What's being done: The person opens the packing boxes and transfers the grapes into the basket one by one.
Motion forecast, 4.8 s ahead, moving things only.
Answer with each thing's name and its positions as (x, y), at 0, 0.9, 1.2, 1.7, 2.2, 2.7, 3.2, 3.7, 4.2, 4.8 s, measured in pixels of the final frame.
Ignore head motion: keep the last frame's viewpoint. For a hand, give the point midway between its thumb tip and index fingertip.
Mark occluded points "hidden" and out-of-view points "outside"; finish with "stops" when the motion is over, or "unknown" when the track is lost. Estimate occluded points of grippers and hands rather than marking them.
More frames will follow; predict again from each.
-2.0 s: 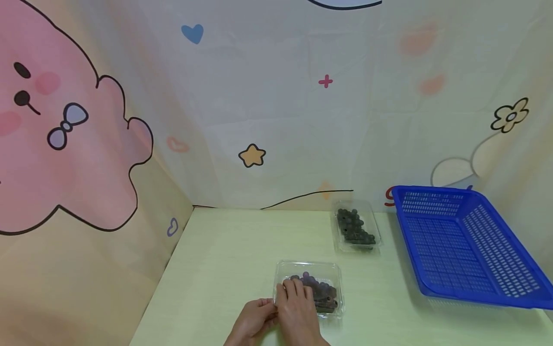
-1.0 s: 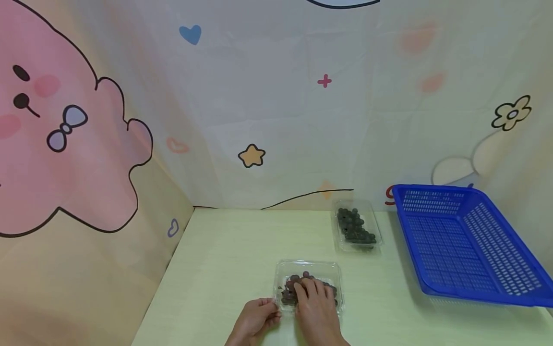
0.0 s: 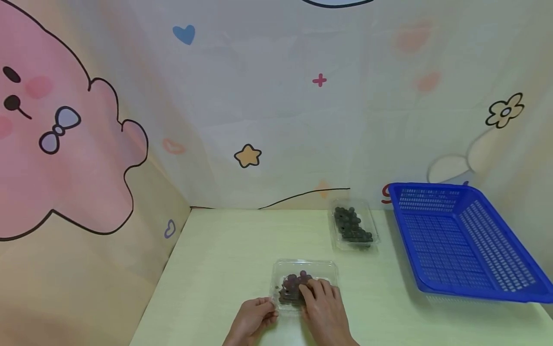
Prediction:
right hand: (303, 288) (316, 291) (319, 293) (322, 293) (322, 294) (323, 293) (325, 294) (329, 293) (330, 285) (330, 270)

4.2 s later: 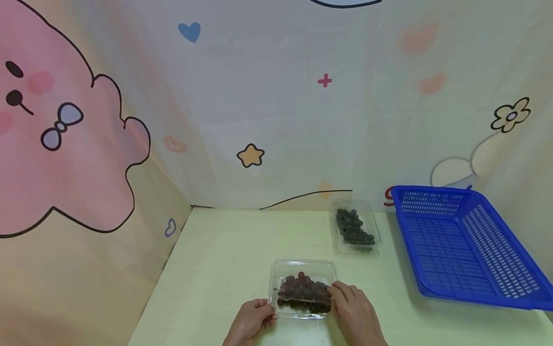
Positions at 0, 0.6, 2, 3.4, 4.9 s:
clear plastic clamshell box: (304, 288) (304, 287) (304, 282) (303, 274) (302, 275)
right hand: (331, 287) (331, 272) (328, 241) (327, 223) (324, 244)

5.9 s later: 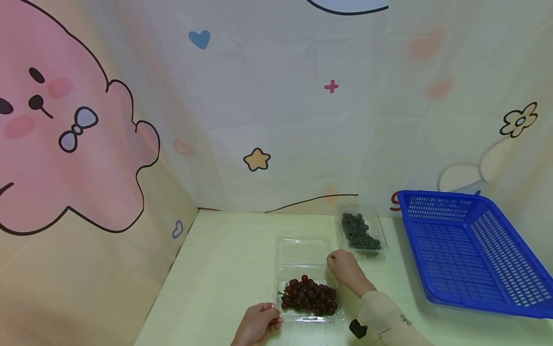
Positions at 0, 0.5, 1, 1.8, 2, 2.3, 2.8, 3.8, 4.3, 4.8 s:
left hand: (283, 302) (283, 301) (283, 300) (274, 290) (272, 283) (272, 274) (276, 267) (276, 273) stops

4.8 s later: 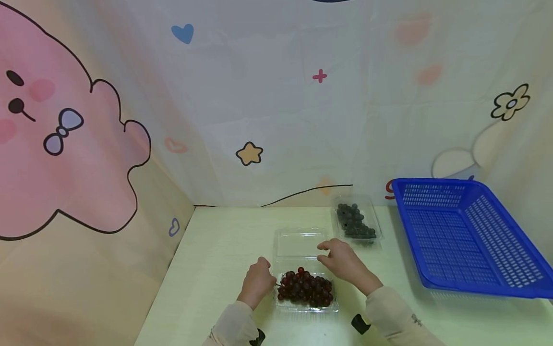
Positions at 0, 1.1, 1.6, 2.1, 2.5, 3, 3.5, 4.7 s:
right hand: (318, 249) (284, 268) (284, 273) (282, 277) (283, 279) (283, 276) stops

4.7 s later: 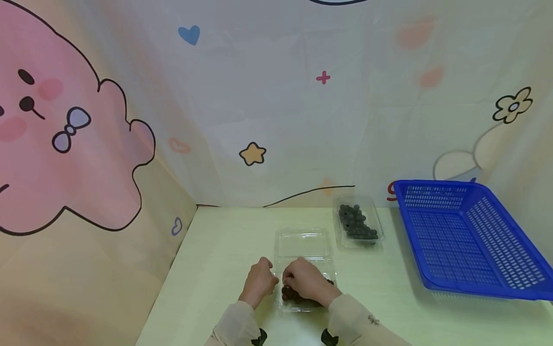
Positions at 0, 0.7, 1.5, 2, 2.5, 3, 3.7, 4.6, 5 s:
bunch of red grapes: (307, 290) (309, 288) (314, 278) (314, 270) (314, 263) (311, 260) (307, 256) (301, 236) (302, 238)
right hand: (287, 274) (294, 264) (307, 251) (313, 244) (313, 238) (312, 233) (307, 229) (303, 208) (302, 209)

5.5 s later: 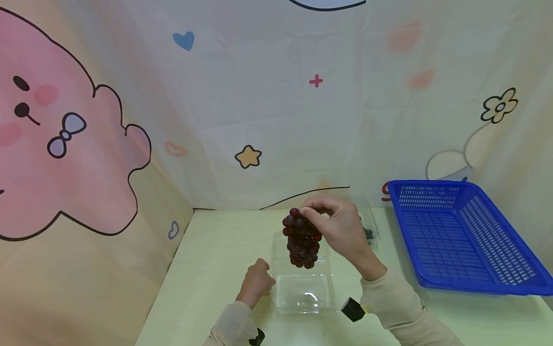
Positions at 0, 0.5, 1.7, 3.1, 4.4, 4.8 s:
bunch of red grapes: (302, 237) (309, 236) (334, 234) (371, 228) (409, 227) (423, 227)
right hand: (302, 210) (310, 207) (335, 205) (374, 200) (414, 198) (430, 198)

